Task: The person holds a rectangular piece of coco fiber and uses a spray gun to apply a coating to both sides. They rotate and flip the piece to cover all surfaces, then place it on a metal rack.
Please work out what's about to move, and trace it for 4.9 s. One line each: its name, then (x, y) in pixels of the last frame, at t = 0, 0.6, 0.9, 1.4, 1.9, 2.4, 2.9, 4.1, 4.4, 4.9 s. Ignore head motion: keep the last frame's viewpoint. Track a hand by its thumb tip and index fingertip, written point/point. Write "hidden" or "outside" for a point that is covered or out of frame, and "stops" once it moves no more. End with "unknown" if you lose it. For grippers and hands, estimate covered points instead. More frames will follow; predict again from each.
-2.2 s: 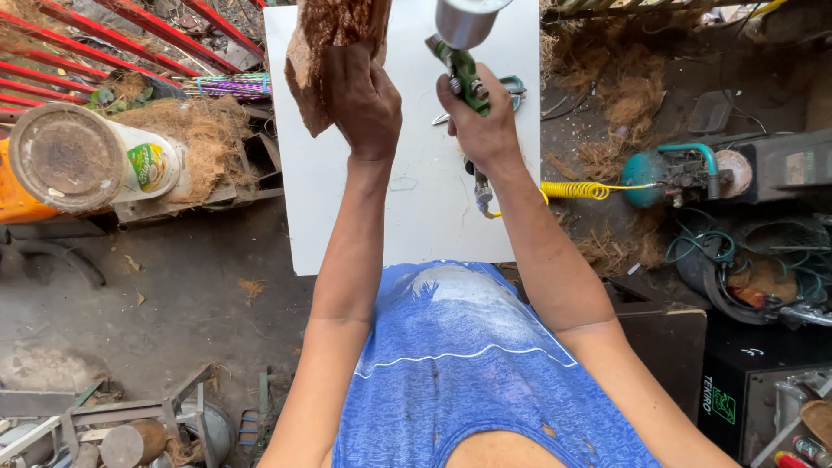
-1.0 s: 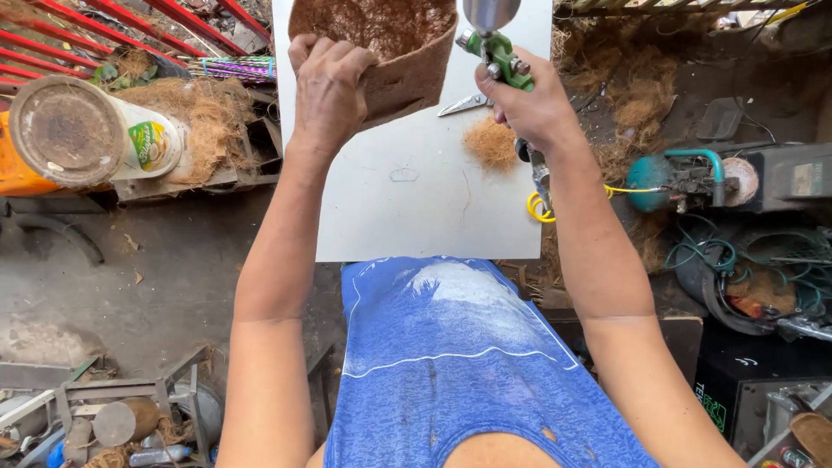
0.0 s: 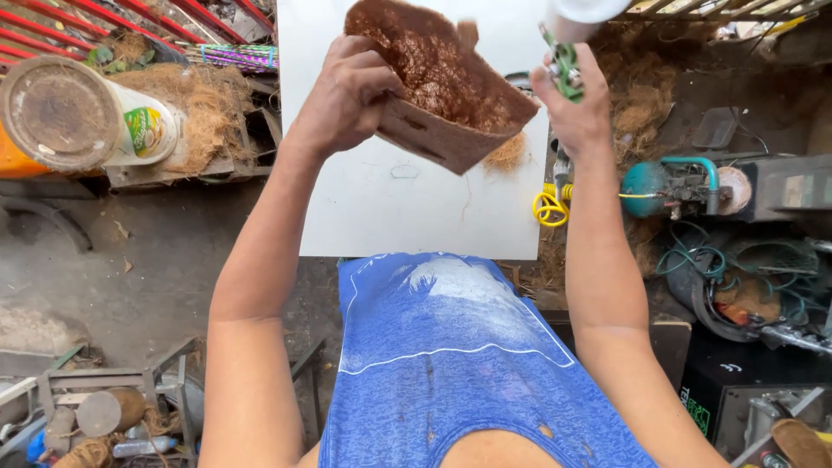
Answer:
brown coco fiber pouch: (439, 88) (453, 115) (488, 83) (492, 86) (428, 67) (421, 64) (437, 88) (482, 126) (477, 123) (393, 71)
green spray gun with silver cup: (563, 62) (593, 82) (613, 74) (637, 102) (580, 142) (588, 133) (592, 103) (610, 76) (612, 81) (542, 132)
yellow coiled air hose: (551, 205) (539, 210) (538, 209) (551, 216) (566, 258) (564, 263) (573, 243) (556, 236) (559, 234) (555, 246)
left hand: (389, 97)/(403, 96) (347, 95)/(321, 65) (427, 163)/(436, 152) (446, 110)/(444, 87) (390, 74)/(369, 51) (387, 91)/(365, 61) (401, 121)/(387, 81) (441, 163)/(431, 125) (427, 154)/(428, 124) (372, 106)/(356, 81)
right hand: (535, 73)/(546, 67) (543, 100)/(556, 89) (560, 94)/(572, 88) (592, 111)/(600, 105) (554, 150)/(563, 157) (559, 139)/(564, 145) (557, 116)/(565, 123) (564, 94)/(583, 72) (561, 95)/(582, 75) (512, 139)/(518, 139)

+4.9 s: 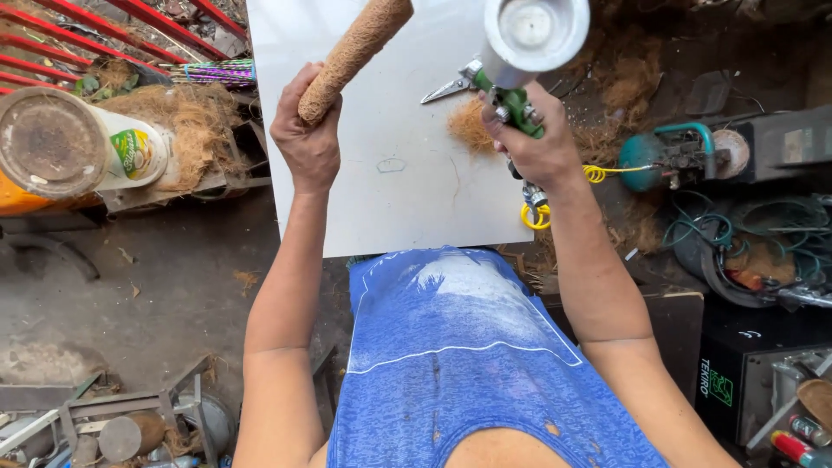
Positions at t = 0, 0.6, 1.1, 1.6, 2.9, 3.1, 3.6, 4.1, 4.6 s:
brown coco fiber pouch: (354, 55) (321, 49) (317, 55) (385, 92) (328, 78) (324, 73) (324, 86) (343, 87) (364, 159)
green spray gun with silver cup: (510, 99) (498, 111) (494, 107) (520, 71) (487, 142) (448, 142) (417, 122) (488, 114) (803, 27)
yellow coiled air hose: (537, 214) (535, 220) (528, 230) (515, 229) (492, 238) (480, 239) (501, 188) (487, 238) (635, 221)
left hand: (339, 93)/(318, 69) (333, 106)/(338, 99) (334, 109)/(336, 102) (391, 181)/(387, 175) (287, 112)/(269, 74) (291, 103)/(275, 70) (285, 124)/(295, 81) (300, 121)/(316, 105) (356, 154)/(354, 127)
right hand: (480, 109)/(488, 110) (471, 125)/(489, 131) (468, 120)/(479, 125) (488, 94)/(502, 79) (459, 152)/(470, 149) (424, 157)/(446, 165) (389, 136)/(403, 138) (465, 130)/(483, 149) (755, 26)/(752, 17)

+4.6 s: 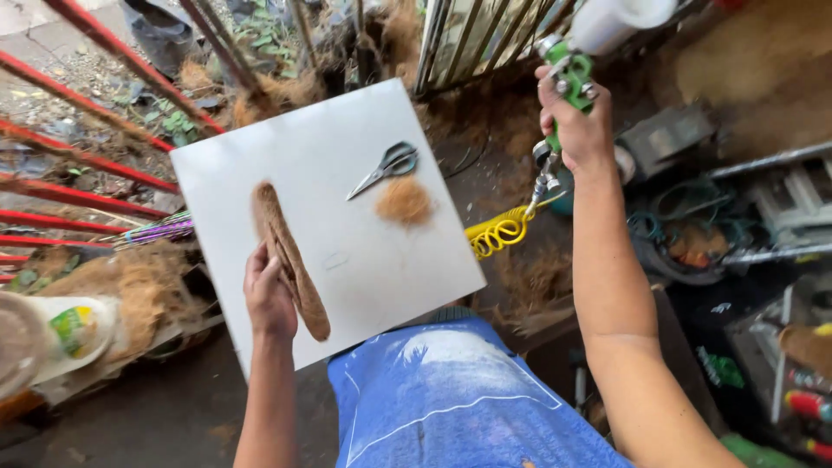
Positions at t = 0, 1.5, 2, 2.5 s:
brown coco fiber pouch: (291, 260) (529, 65) (527, 52) (470, 37)
yellow coiled air hose: (499, 234) hidden hidden outside
left hand: (281, 258)/(276, 236) (548, 75)/(520, 72) (546, 65)/(519, 61) (501, 83)/(495, 59)

